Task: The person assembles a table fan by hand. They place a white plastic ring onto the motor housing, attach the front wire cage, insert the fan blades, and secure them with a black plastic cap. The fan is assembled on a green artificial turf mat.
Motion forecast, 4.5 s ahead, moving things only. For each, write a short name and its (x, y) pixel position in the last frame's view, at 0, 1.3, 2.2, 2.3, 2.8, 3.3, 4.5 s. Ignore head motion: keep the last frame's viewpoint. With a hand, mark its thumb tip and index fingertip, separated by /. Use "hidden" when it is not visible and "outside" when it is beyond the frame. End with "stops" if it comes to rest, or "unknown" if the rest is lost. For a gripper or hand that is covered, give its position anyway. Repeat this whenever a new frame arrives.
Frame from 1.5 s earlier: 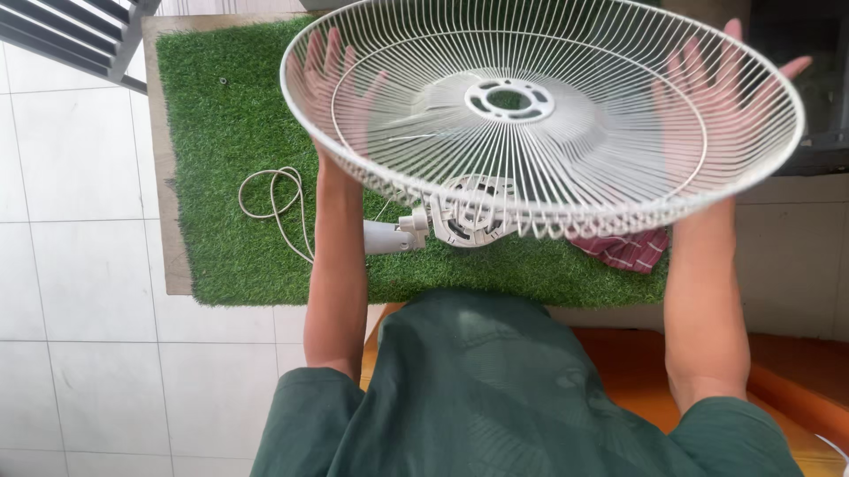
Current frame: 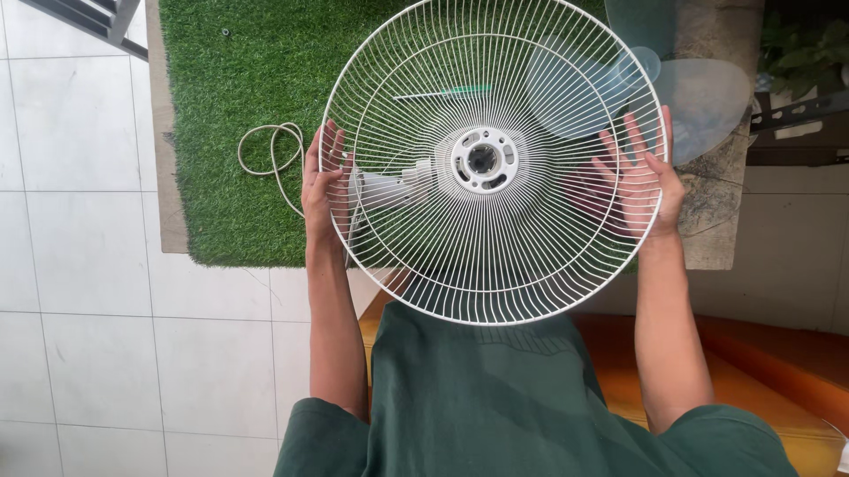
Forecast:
translucent blue fan blades: (641, 66) (641, 66) (641, 66) (641, 66) (641, 66) (641, 66) (623, 69)
left hand: (338, 178)/(322, 127) (344, 179)/(326, 128) (318, 161)/(302, 124) (322, 162)/(292, 131) (436, 88)/(439, 59) (666, 97)/(674, 79) (615, 112)/(617, 93)
right hand: (649, 157)/(664, 106) (638, 165)/(654, 117) (692, 155)/(652, 118) (697, 155)/(658, 120) (676, 164)/(677, 155) (680, 149)/(701, 147) (681, 148)/(690, 144)

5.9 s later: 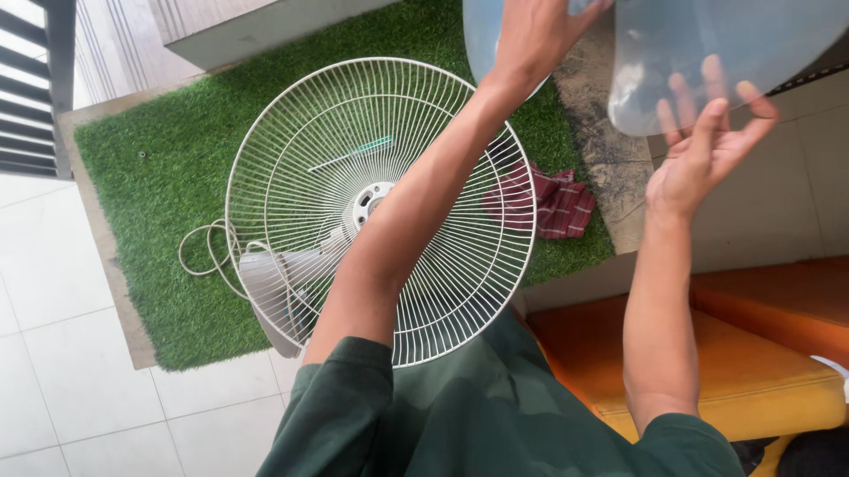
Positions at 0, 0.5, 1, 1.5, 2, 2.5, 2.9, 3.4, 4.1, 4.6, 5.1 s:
translucent blue fan blades: (604, 20) (554, 21) (413, 56) (385, 151) (395, 184) (389, 190) (384, 196) stops
right hand: (723, 104)/(743, 90) (710, 87)/(726, 75) (594, 83)/(601, 60) (534, 123)/(546, 76) (534, 138)/(537, 97) (528, 144)/(529, 100) (512, 146)/(518, 101) (441, 196)/(425, 154) (436, 225)/(399, 182) stops

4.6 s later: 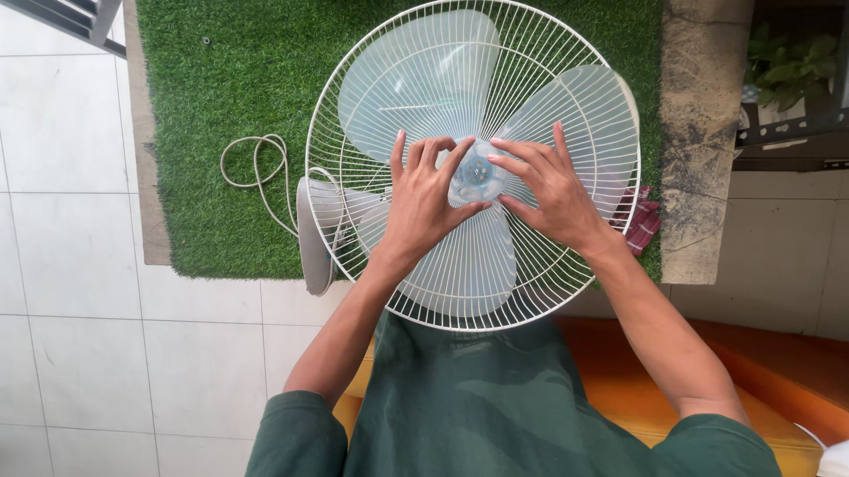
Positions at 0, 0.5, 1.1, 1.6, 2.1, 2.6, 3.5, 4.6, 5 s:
black plastic cap: hidden hidden hidden hidden hidden hidden (614, 146) (585, 145) (648, 135)
left hand: (487, 212)/(471, 138) (487, 212)/(469, 138) (483, 219)/(472, 140) (482, 218)/(470, 139) (481, 216)/(469, 142) (470, 215)/(474, 142) (503, 168)/(491, 127) (616, 130)/(614, 108) (634, 142)/(644, 113)
right hand: (501, 208)/(492, 159) (500, 209)/(491, 158) (497, 214)/(493, 166) (495, 212)/(493, 164) (496, 211)/(490, 160) (495, 208)/(491, 153) (649, 151)/(641, 144) (574, 157)/(590, 131) (634, 148)/(664, 125)

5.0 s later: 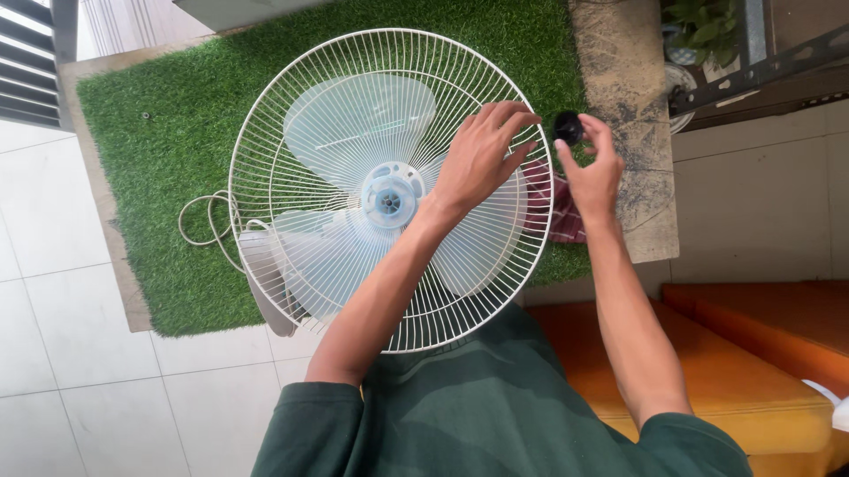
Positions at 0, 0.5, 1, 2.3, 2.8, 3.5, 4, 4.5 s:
black plastic cap: (568, 127) (586, 148) (558, 177) (398, 199) stops
left hand: (534, 147)/(535, 117) (566, 169)/(576, 144) (540, 197)/(542, 178) (405, 224)/(383, 182) (409, 219)/(387, 188) (409, 225)/(388, 188) (405, 235)/(380, 187) (405, 230)/(379, 187)
right hand: (557, 142)/(582, 114) (577, 170)/(616, 133) (560, 200)/(574, 174) (414, 205)/(407, 178) (412, 205)/(403, 182) (409, 208)/(402, 181) (412, 202)/(410, 178) (405, 209)/(409, 177)

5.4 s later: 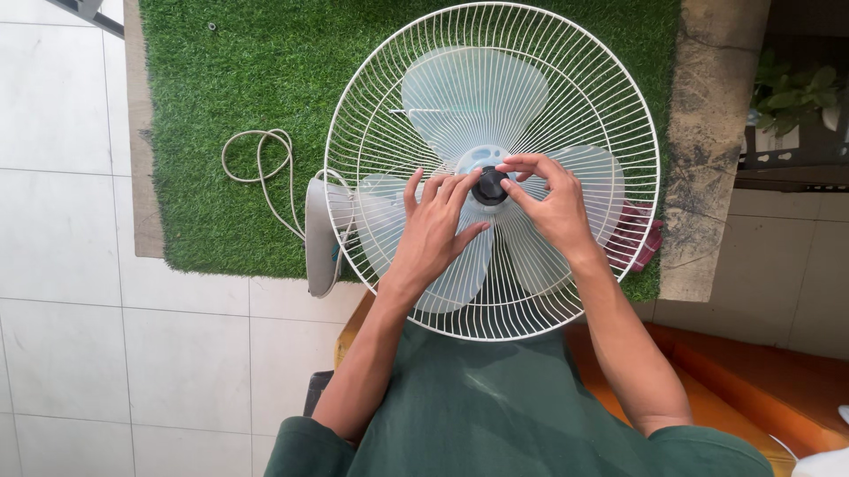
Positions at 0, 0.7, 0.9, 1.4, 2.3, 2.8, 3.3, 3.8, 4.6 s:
left hand: (488, 227)/(478, 166) (464, 216)/(478, 158) (466, 221)/(471, 163) (473, 231)/(469, 178) (472, 230)/(469, 173) (474, 207)/(476, 154) (474, 221)/(464, 169) (473, 211)/(465, 158) (477, 232)/(466, 179)
right hand: (502, 186)/(507, 159) (512, 197)/(525, 165) (517, 195)/(529, 161) (510, 186)/(514, 159) (518, 180)/(511, 157) (517, 223)/(523, 180) (524, 200)/(515, 164) (533, 202)/(518, 167) (539, 187)/(506, 159)

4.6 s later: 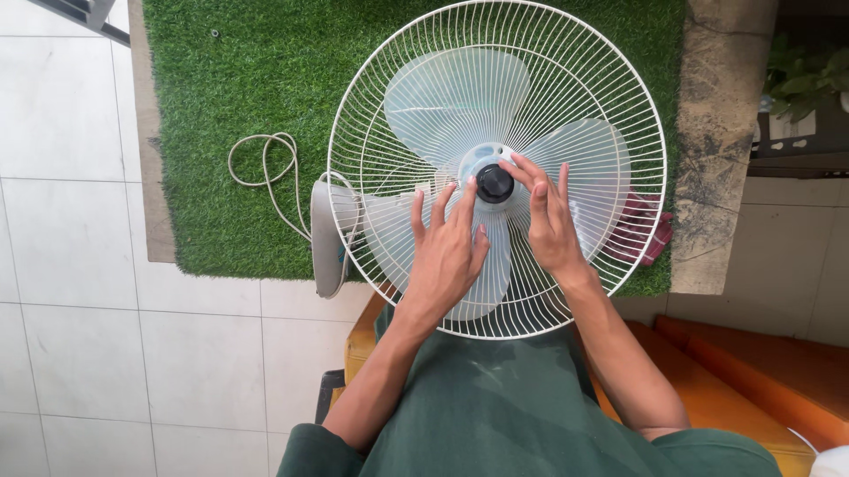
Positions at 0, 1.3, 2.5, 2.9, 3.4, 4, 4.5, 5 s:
left hand: (481, 230)/(469, 178) (489, 225)/(462, 174) (490, 216)/(472, 169) (487, 199)/(474, 154) (495, 225)/(465, 175) (484, 206)/(489, 156) (478, 220)/(469, 167) (479, 220)/(463, 166)
right hand: (544, 183)/(510, 156) (537, 181)/(509, 151) (546, 193)/(523, 157) (539, 222)/(529, 177) (535, 190)/(511, 155) (539, 229)/(527, 184) (535, 204)/(524, 163) (539, 195)/(522, 156)

